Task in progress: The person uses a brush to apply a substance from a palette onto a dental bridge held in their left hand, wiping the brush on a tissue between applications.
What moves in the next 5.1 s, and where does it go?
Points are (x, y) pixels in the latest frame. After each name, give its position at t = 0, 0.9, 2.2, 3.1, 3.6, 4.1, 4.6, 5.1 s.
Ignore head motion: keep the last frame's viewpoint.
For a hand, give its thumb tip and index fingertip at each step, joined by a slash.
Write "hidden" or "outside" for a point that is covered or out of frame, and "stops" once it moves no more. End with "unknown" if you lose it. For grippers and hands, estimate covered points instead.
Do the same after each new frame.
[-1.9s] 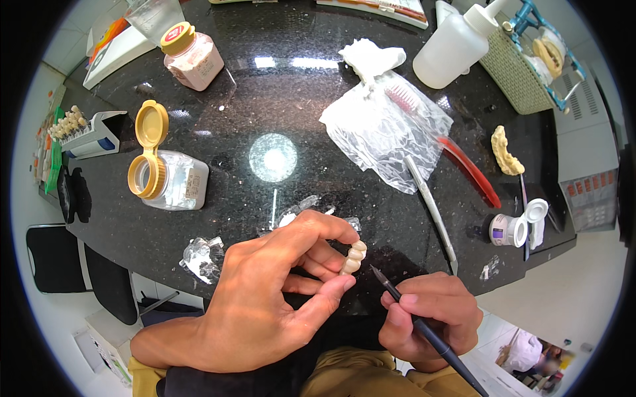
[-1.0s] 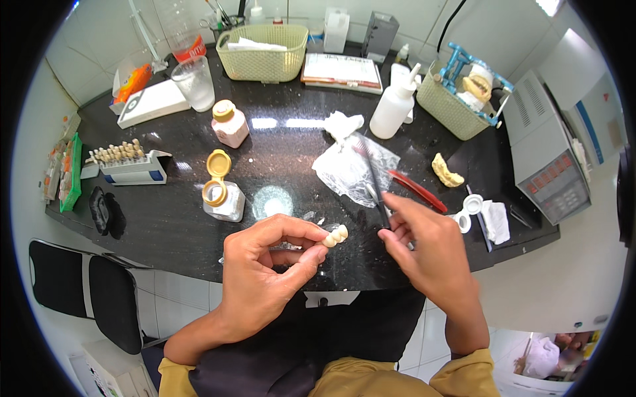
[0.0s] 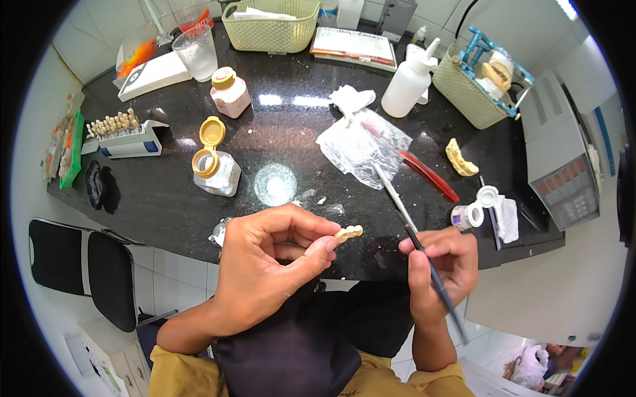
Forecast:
ivory dental bridge: (348, 233) (346, 231) (348, 238) (347, 240) (352, 245) (353, 249) stops
dark-handled brush: (433, 275) (409, 275) (386, 287) (389, 287) (406, 283) (393, 287) stops
left hand: (330, 242)/(332, 231) (325, 233)/(325, 227) (333, 248)/(316, 245) (334, 252)/(317, 247) (332, 252)/(336, 244) (333, 260)/(335, 252) stops
right hand: (408, 251)/(429, 244) (376, 267)/(404, 256) (357, 284)/(384, 275) (362, 288)/(389, 277) (368, 275)/(396, 262) (359, 277)/(382, 267) stops

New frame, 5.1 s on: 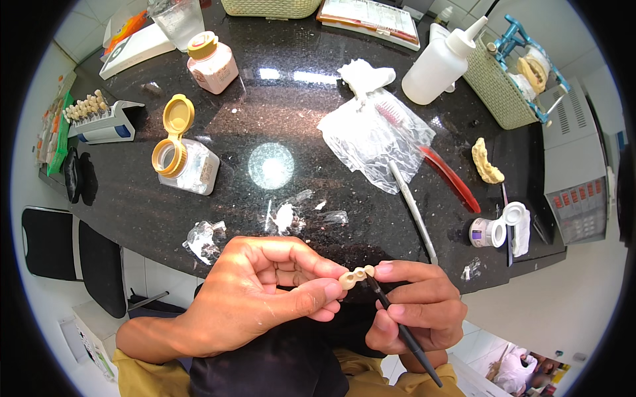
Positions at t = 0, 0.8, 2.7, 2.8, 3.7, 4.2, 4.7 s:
ivory dental bridge: (356, 276) (355, 277) (341, 257) stops
dark-handled brush: (402, 327) (402, 328) (426, 310) (421, 316) (382, 322) (378, 320) (374, 320)
left hand: (331, 287)/(332, 275) (330, 289)/(329, 276) (313, 270)/(322, 255) stops
right hand: (361, 308)/(392, 304) (359, 309)/(390, 303) (385, 289)/(395, 282) (383, 295)/(393, 284) (349, 308)/(376, 301) (347, 305)/(372, 298) (345, 307)/(370, 301)

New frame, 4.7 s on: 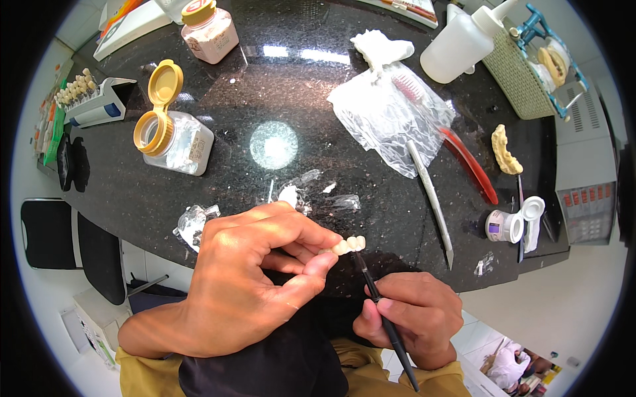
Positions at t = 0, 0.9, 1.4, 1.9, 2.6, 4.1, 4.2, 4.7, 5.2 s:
ivory dental bridge: (350, 245) (348, 264) (346, 275) (345, 274) (346, 275) (345, 276) (345, 277) (340, 274) (343, 270)
dark-handled brush: (386, 319) (474, 276) (454, 307) (448, 311) (446, 314) (448, 313) (452, 310) (458, 274) (447, 317)
left hand: (320, 259)/(328, 245) (312, 257)/(338, 249) (312, 266)/(335, 259) (312, 266)/(338, 259) (315, 270)/(341, 259) (312, 267)/(339, 261) (313, 268)/(339, 262) (310, 266)/(335, 258) (313, 270)/(338, 256)
right hand: (353, 303)/(382, 298) (418, 263)/(430, 245) (381, 296)/(398, 288) (375, 294)/(388, 287) (374, 296)/(388, 290) (379, 293)/(392, 289) (385, 295)/(398, 289) (388, 260)/(402, 249) (380, 295)/(393, 287)

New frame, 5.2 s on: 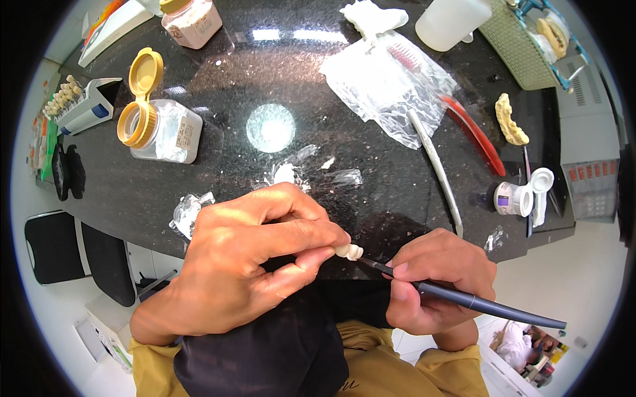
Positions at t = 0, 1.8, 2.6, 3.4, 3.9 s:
ivory dental bridge: (348, 251) hidden (341, 231) (344, 235) (344, 236)
dark-handled brush: (459, 297) (456, 298) (496, 273) (445, 302) (443, 303)
right hand: (388, 276)/(401, 267) (383, 267)/(392, 269) (430, 244)/(448, 229) (378, 267)/(394, 259) (376, 268)/(393, 260)

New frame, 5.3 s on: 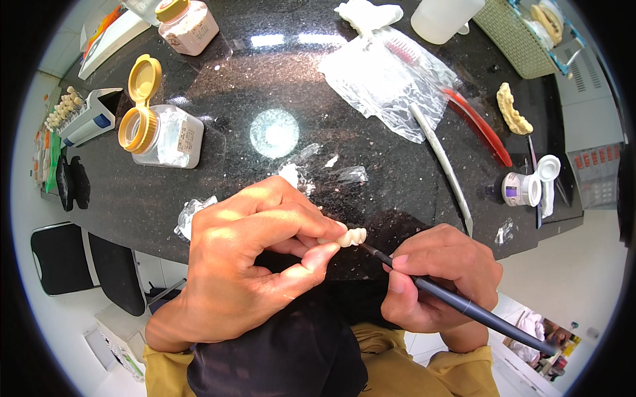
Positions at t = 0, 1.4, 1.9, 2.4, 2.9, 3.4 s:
ivory dental bridge: (352, 237) (350, 248) (351, 246) (333, 226) (274, 182) (578, 265)
dark-handled brush: (456, 301) (465, 304) (466, 302) (593, 205) (555, 129) (600, 239)
left hand: (317, 243)/(332, 229) (310, 242)/(339, 232) (308, 242)/(336, 232) (308, 220)/(314, 212) (274, 187)/(269, 167) (570, 286)/(572, 260)
right hand: (386, 268)/(403, 258) (385, 270)/(399, 269) (392, 272)/(400, 265) (461, 181)/(469, 172) (473, 127)/(481, 122) (561, 314)/(577, 312)

